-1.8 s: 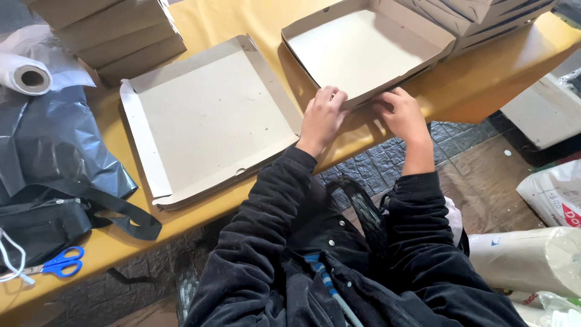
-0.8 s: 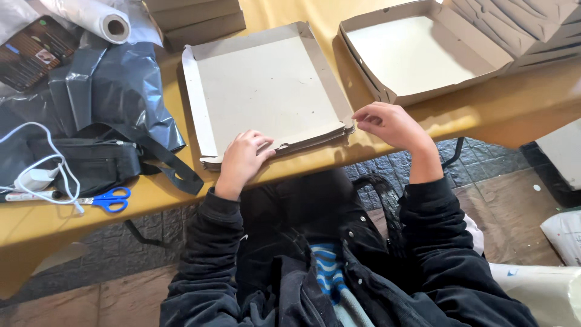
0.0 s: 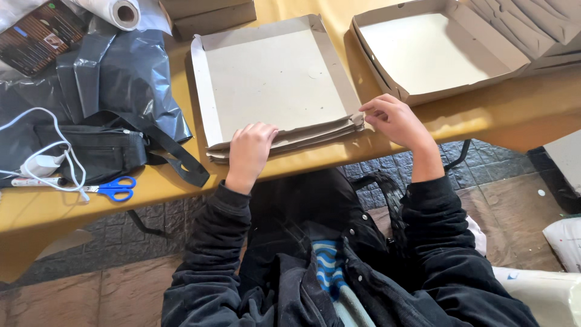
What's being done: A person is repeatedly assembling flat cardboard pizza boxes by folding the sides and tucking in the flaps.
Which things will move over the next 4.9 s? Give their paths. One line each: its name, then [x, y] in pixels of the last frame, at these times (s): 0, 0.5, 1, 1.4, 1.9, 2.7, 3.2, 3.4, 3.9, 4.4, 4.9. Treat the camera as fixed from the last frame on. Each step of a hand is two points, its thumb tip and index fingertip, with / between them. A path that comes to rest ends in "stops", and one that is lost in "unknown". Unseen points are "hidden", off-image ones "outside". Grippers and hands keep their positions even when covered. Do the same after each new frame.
brown cardboard pizza box: [274, 84] [275, 84] [273, 84] [275, 83] [277, 82] [279, 80] [274, 78] [275, 81] [282, 91] [284, 93] [288, 91]
left hand: [276, 134]/[278, 133] [286, 139]/[284, 135] [286, 136]/[285, 132] [283, 133]/[285, 130] [271, 138]/[273, 134] [265, 135]/[269, 133] [225, 140]/[231, 141] [222, 131]/[226, 132] [246, 164]/[247, 159] [241, 158]/[241, 159] [246, 154]/[247, 156]
right hand: [366, 120]/[363, 110] [364, 120]/[361, 112] [362, 122]/[359, 113] [367, 115]/[360, 108] [369, 112]/[364, 100] [365, 111]/[366, 82] [365, 111]/[356, 106] [372, 107]/[360, 101] [373, 117]/[374, 110] [375, 127]/[373, 121] [370, 122]/[371, 108]

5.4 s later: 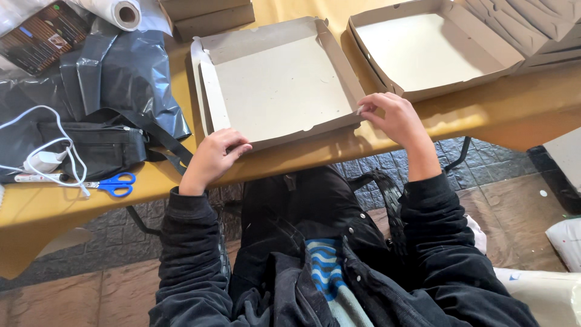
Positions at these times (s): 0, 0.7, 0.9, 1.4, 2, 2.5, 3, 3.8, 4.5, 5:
brown cardboard pizza box: [280, 88] [277, 90] [278, 92] [273, 84] [280, 87] [282, 87] [280, 93] [280, 93] [285, 96] [290, 95]
left hand: [249, 147]/[248, 149] [236, 165]/[239, 159] [242, 162]/[245, 163] [277, 159]/[276, 151] [283, 167]/[286, 165] [282, 156]/[283, 148] [287, 159]/[285, 156] [289, 155]/[288, 155] [263, 152]/[264, 148] [217, 147]/[226, 149]
right hand: [361, 117]/[360, 106] [367, 104]/[366, 93] [368, 101]/[367, 90] [331, 121]/[331, 102] [288, 169]/[292, 166] [289, 163]/[294, 162] [294, 175]/[291, 163] [293, 172]/[292, 159] [301, 177]/[299, 164] [347, 155]/[343, 153]

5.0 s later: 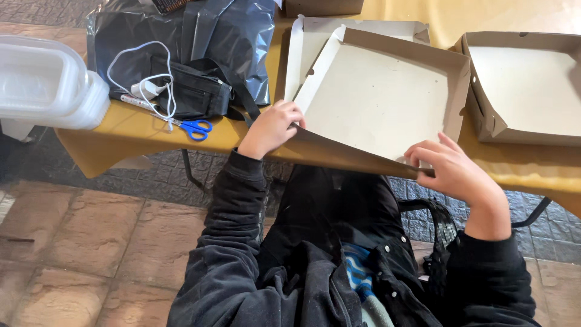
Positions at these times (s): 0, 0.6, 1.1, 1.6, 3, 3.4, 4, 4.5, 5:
brown cardboard pizza box: [383, 98] [382, 100] [388, 95] [389, 93] [385, 89] [381, 83] [378, 76] stops
left hand: [293, 126]/[301, 131] [343, 166]/[351, 167] [347, 161]/[370, 152] [348, 158]/[363, 154] [331, 122]/[334, 119] [205, 45]/[198, 33] [175, 33]/[155, 2] [177, 39]/[175, 2] [201, 41]/[211, 23]
right hand: [420, 175]/[417, 172] [385, 164]/[384, 154] [353, 168]/[354, 161] [353, 167]/[354, 160] [354, 164]/[357, 155] [342, 149]/[339, 144] [336, 143]/[333, 138] [336, 143]/[332, 139] [334, 152]/[330, 136]

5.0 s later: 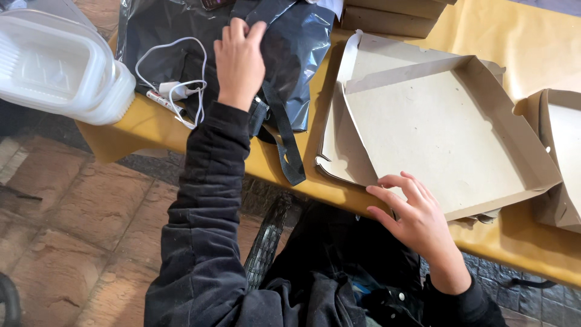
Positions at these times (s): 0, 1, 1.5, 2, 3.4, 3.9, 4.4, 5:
brown cardboard pizza box: [445, 138] [440, 144] [439, 145] [453, 162] [456, 158] [438, 152] [435, 155] [434, 150]
left hand: [244, 46]/[260, 28] [328, 144]/[333, 147] [344, 185]/[353, 188] [373, 222]/[386, 221] [379, 220]/[387, 214] [370, 202]/[373, 194] [345, 171]/[349, 169] [337, 178]/[348, 182]
right hand: [371, 206]/[371, 188] [424, 228]/[410, 213] [471, 228]/[449, 208] [396, 236]/[390, 227] [378, 225]/[385, 216] [395, 238]/[402, 231] [444, 245]/[438, 240] [476, 236]/[473, 232]

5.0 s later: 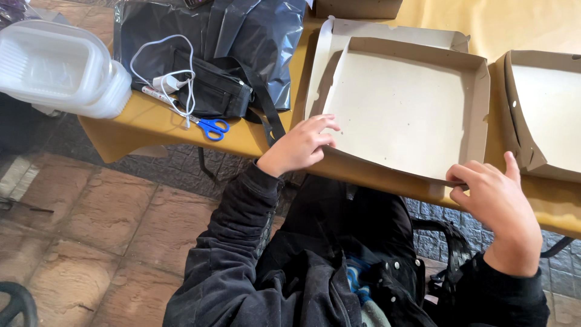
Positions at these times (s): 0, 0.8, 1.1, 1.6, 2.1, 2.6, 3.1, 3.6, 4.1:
brown cardboard pizza box: [406, 111] [409, 113] [413, 113] [417, 114] [420, 112] [413, 116] [404, 114] stops
left hand: [320, 148]/[330, 150] [337, 165]/[346, 168] [339, 171]/[352, 176] [359, 180]/[365, 179] [358, 178]/[367, 175] [344, 162]/[347, 160] [330, 147]/[334, 146] [317, 142]/[313, 137] [317, 140]/[312, 136]
right hand: [455, 188]/[453, 186] [446, 182]/[440, 172] [413, 180]/[407, 167] [363, 190]/[361, 184] [363, 183]/[364, 178] [362, 197]/[365, 182] [404, 200]/[400, 195] [436, 196]/[431, 192] [444, 191]/[444, 186]

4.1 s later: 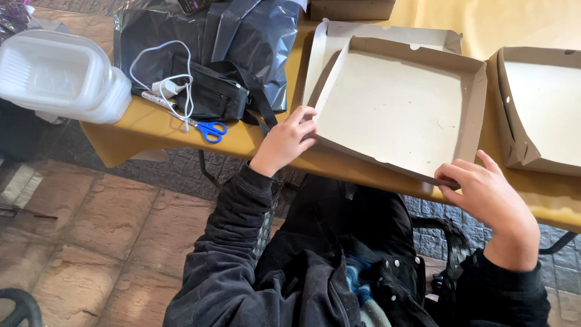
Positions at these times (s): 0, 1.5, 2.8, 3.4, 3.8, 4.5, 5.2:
brown cardboard pizza box: [399, 109] [427, 86] outside outside stops
left hand: [314, 141]/[309, 137] [336, 138]/[320, 134] [542, 137]/[534, 130] [516, 154]/[530, 135] [415, 156]/[415, 143] [353, 151]/[358, 139] [357, 130]/[354, 131]
right hand: [441, 188]/[441, 183] [477, 170]/[479, 166] outside outside [516, 157]/[520, 146] [462, 160]/[465, 148] [466, 156]/[465, 145]

